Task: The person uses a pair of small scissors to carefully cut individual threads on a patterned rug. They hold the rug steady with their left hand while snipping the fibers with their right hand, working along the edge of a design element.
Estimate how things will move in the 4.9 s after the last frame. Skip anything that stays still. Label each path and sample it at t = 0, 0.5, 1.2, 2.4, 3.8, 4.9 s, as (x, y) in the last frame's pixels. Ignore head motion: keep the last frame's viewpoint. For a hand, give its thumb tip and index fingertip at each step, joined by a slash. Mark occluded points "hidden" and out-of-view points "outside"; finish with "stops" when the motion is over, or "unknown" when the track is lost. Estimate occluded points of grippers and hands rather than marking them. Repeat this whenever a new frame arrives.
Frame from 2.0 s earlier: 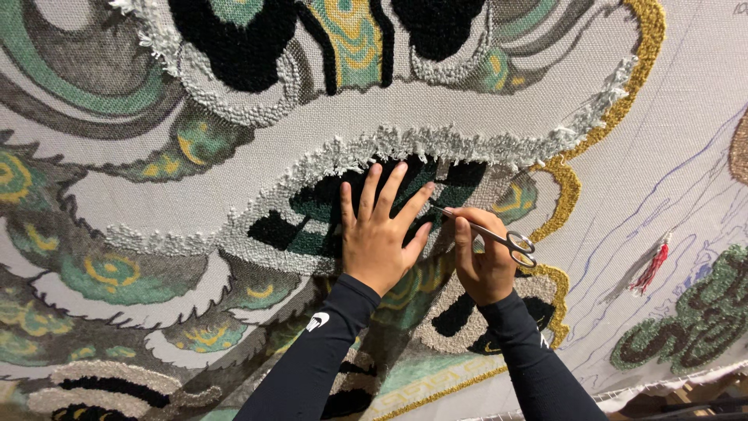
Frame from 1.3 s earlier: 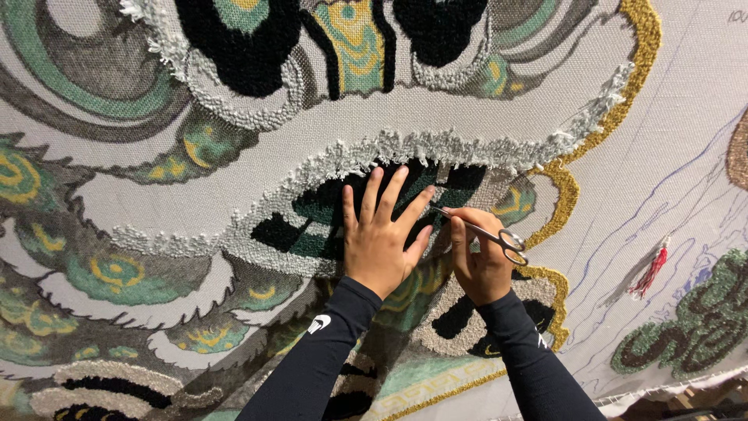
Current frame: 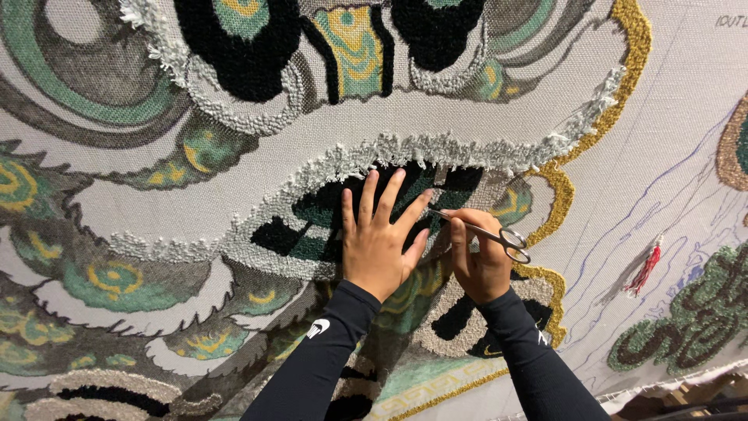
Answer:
small silver scissors: (482, 232) (475, 231) (487, 233) (491, 238) (536, 223) (482, 186)
left hand: (425, 232)/(428, 193) (428, 231)/(428, 194) (427, 232)/(430, 193) (428, 235)/(429, 198) (429, 248)/(434, 204) (333, 216)/(297, 172)
right hand: (454, 222)/(453, 212) (448, 219)/(448, 210) (457, 221)/(456, 212) (460, 226)/(459, 216) (502, 211)/(492, 210) (447, 192)/(442, 177)

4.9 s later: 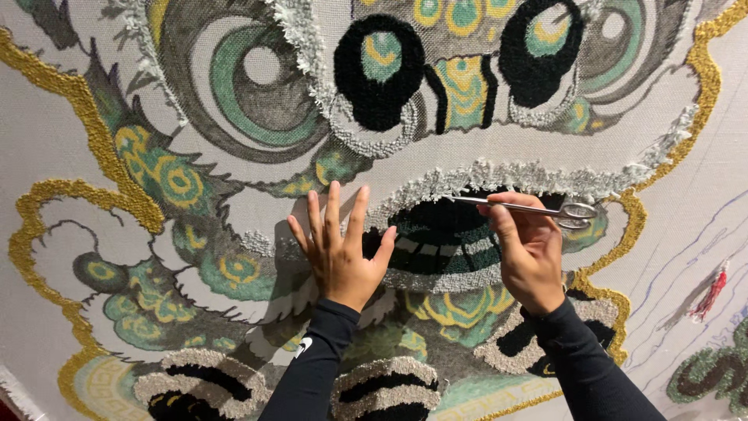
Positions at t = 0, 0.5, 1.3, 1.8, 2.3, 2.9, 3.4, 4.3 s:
small silver scissors: (528, 209) (456, 224) (433, 219) (430, 217) (431, 219) (428, 214) (429, 215) (435, 216)
right hand: (496, 212)/(491, 200) (422, 220)/(418, 204) (404, 214)/(398, 197) (403, 214)/(400, 199) (403, 215)/(400, 202) (401, 211)/(400, 198) stops

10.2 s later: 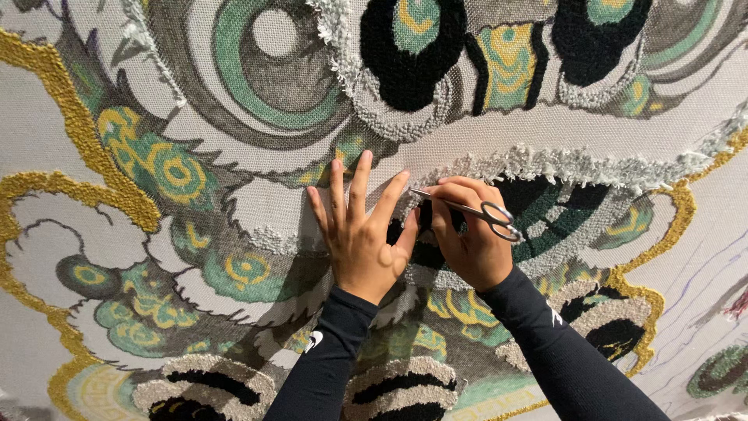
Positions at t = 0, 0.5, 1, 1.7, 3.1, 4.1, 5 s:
small silver scissors: (467, 209) (468, 209) (471, 208) (471, 212) (469, 210) (504, 233) (493, 236)
left hand: (415, 212)/(405, 175) (414, 211)/(406, 173) (412, 212)/(404, 174) (412, 212)/(404, 174) (412, 213)/(404, 175) (402, 237)/(351, 189) (430, 253)/(403, 207)
right hand: (436, 204)/(435, 191) (438, 205)/(437, 192) (439, 202)/(440, 189) (441, 205)/(438, 194) (436, 203)/(437, 189) (467, 222)/(467, 210) (457, 220)/(454, 207)

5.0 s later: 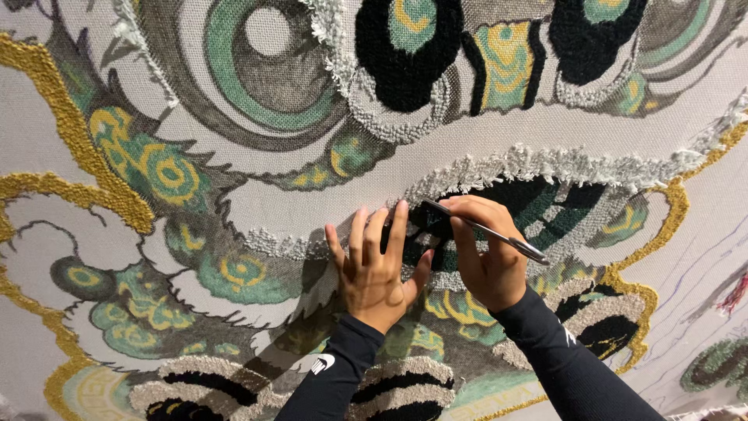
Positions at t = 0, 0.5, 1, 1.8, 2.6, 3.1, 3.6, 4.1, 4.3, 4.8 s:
small silver scissors: (493, 233) (476, 222) (466, 210) (465, 209) (460, 210) (464, 208) (469, 210) (473, 214) (464, 214) (470, 214)
left hand: (429, 251)/(402, 205) (431, 245)/(403, 203) (428, 238)/(401, 190) (426, 246)/(405, 194) (423, 246)/(408, 193) (428, 241)/(410, 193) (425, 244)/(409, 194) (432, 238)/(400, 185) stops
right hand: (457, 217)/(454, 205) (447, 213)/(441, 200) (438, 204)/(436, 190) (437, 202)/(435, 190) (433, 205)/(430, 190) (437, 204)/(435, 192) stops

